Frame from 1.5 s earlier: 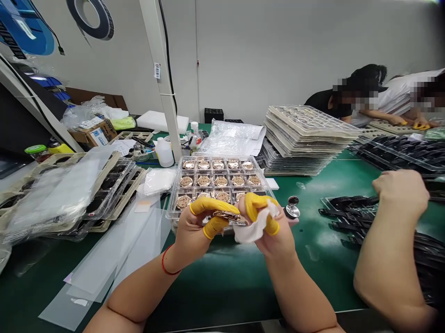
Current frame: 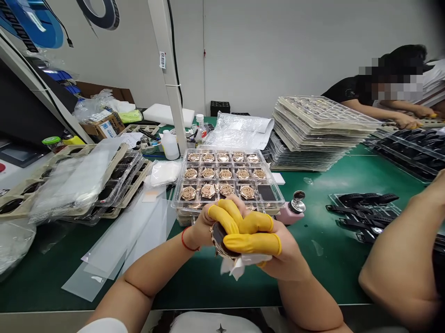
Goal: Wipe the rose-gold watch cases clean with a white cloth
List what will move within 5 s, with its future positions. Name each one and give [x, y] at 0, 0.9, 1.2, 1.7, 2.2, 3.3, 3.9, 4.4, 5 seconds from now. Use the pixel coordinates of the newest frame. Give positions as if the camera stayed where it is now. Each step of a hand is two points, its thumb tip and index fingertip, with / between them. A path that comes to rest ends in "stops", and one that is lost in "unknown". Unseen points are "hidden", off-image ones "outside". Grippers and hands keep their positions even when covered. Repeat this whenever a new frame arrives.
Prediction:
white cloth: [240, 265] [368, 205] [330, 191] [339, 189] [294, 203] [235, 192] [239, 208] [250, 190] [247, 206]
rose-gold watch case: [222, 240] [273, 194] [269, 191] stops
rose-gold watch case: [191, 174] [191, 174] [191, 174] [190, 172] [193, 172] [225, 194] [230, 204] [234, 208] [237, 208]
left hand: [235, 236]/[226, 235] [283, 199]/[279, 189] [272, 183]/[275, 187] [190, 175]/[191, 169] [203, 173]/[199, 168] [224, 200]/[226, 209] [231, 206]/[229, 214] [229, 206]/[239, 201] [233, 210]/[238, 210]
right hand: [235, 250]/[226, 243] [361, 194]/[370, 192] [347, 177]/[348, 173] [346, 179]/[344, 176] [295, 206]/[295, 204] [224, 184]/[225, 185] [232, 195]/[224, 195] [249, 177]/[243, 178] [238, 186]/[233, 194]

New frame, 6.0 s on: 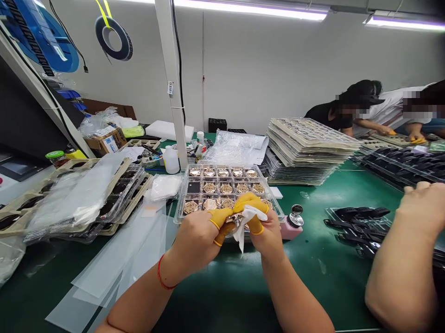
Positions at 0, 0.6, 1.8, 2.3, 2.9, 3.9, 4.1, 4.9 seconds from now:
white cloth: [245, 222] [238, 241] [264, 214] [238, 230] [226, 226] [267, 208] [262, 206] [263, 208]
rose-gold watch case: [235, 219] [228, 226] [236, 216] [231, 212] [231, 207] [204, 185] [202, 185] [193, 186]
rose-gold watch case: [209, 188] [209, 188] [209, 188] [209, 188] [209, 188] [209, 188] [209, 186] [245, 207]
left hand: [231, 224]/[232, 214] [224, 224]/[235, 222] [232, 215]/[237, 216] [227, 210]/[234, 200] [234, 215]/[231, 199] [207, 186]/[209, 182] [210, 191]/[209, 186] [244, 209]/[249, 201]
right hand: [244, 214]/[237, 210] [229, 240]/[234, 236] [251, 202]/[248, 200] [240, 217]/[240, 232] [230, 213]/[230, 224] [263, 198]/[259, 193] [257, 200]/[254, 191] [252, 198]/[249, 200]

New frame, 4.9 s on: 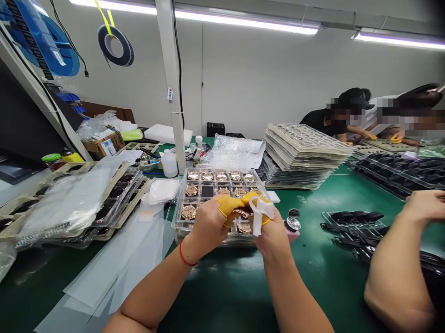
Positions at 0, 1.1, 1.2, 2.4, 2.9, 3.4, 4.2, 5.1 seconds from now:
white cloth: [259, 213] [256, 236] [255, 243] [238, 221] [249, 220] [245, 228] [246, 223] [243, 232]
rose-gold watch case: [242, 212] [237, 226] [237, 230] [221, 215] [230, 221] [234, 213] [231, 220] [220, 217]
left hand: [241, 214]/[246, 206] [234, 224]/[245, 218] [232, 226]/[245, 219] [228, 214]/[231, 207] [233, 220]/[235, 224] [236, 222]/[239, 221] [234, 224]/[231, 229] [229, 220]/[232, 215]
right hand: [249, 203]/[247, 204] [247, 231]/[240, 227] [242, 234]/[237, 229] [229, 216]/[226, 206] [242, 211]/[236, 211] [233, 221]/[237, 216] [233, 218]/[231, 215] [234, 228]/[229, 214]

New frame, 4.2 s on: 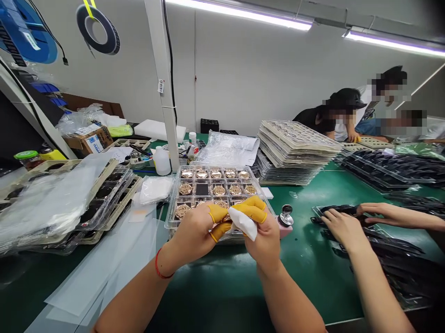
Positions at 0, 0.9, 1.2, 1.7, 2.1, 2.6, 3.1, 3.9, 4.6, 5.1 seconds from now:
white cloth: [243, 222] [251, 228] [249, 233] [268, 272] [254, 318] [254, 259] [256, 233] [250, 209] [278, 267] [278, 267]
rose-gold watch case: [228, 220] [223, 215] [233, 221] outside outside [256, 228] [263, 177] [213, 169] [205, 189] hidden
left hand: [230, 223]/[227, 229] [225, 219]/[227, 214] [241, 233]/[240, 226] outside outside [253, 238]/[251, 246] [276, 170]/[271, 186] [211, 150]/[224, 179] [207, 187]/[205, 189] [266, 140]/[264, 143]
right hand: [229, 218]/[227, 214] [230, 227]/[225, 213] [239, 231]/[241, 220] outside outside [259, 234]/[258, 235] [277, 174]/[270, 178] [206, 161]/[200, 173] [305, 214]/[298, 215] [325, 138]/[319, 142]

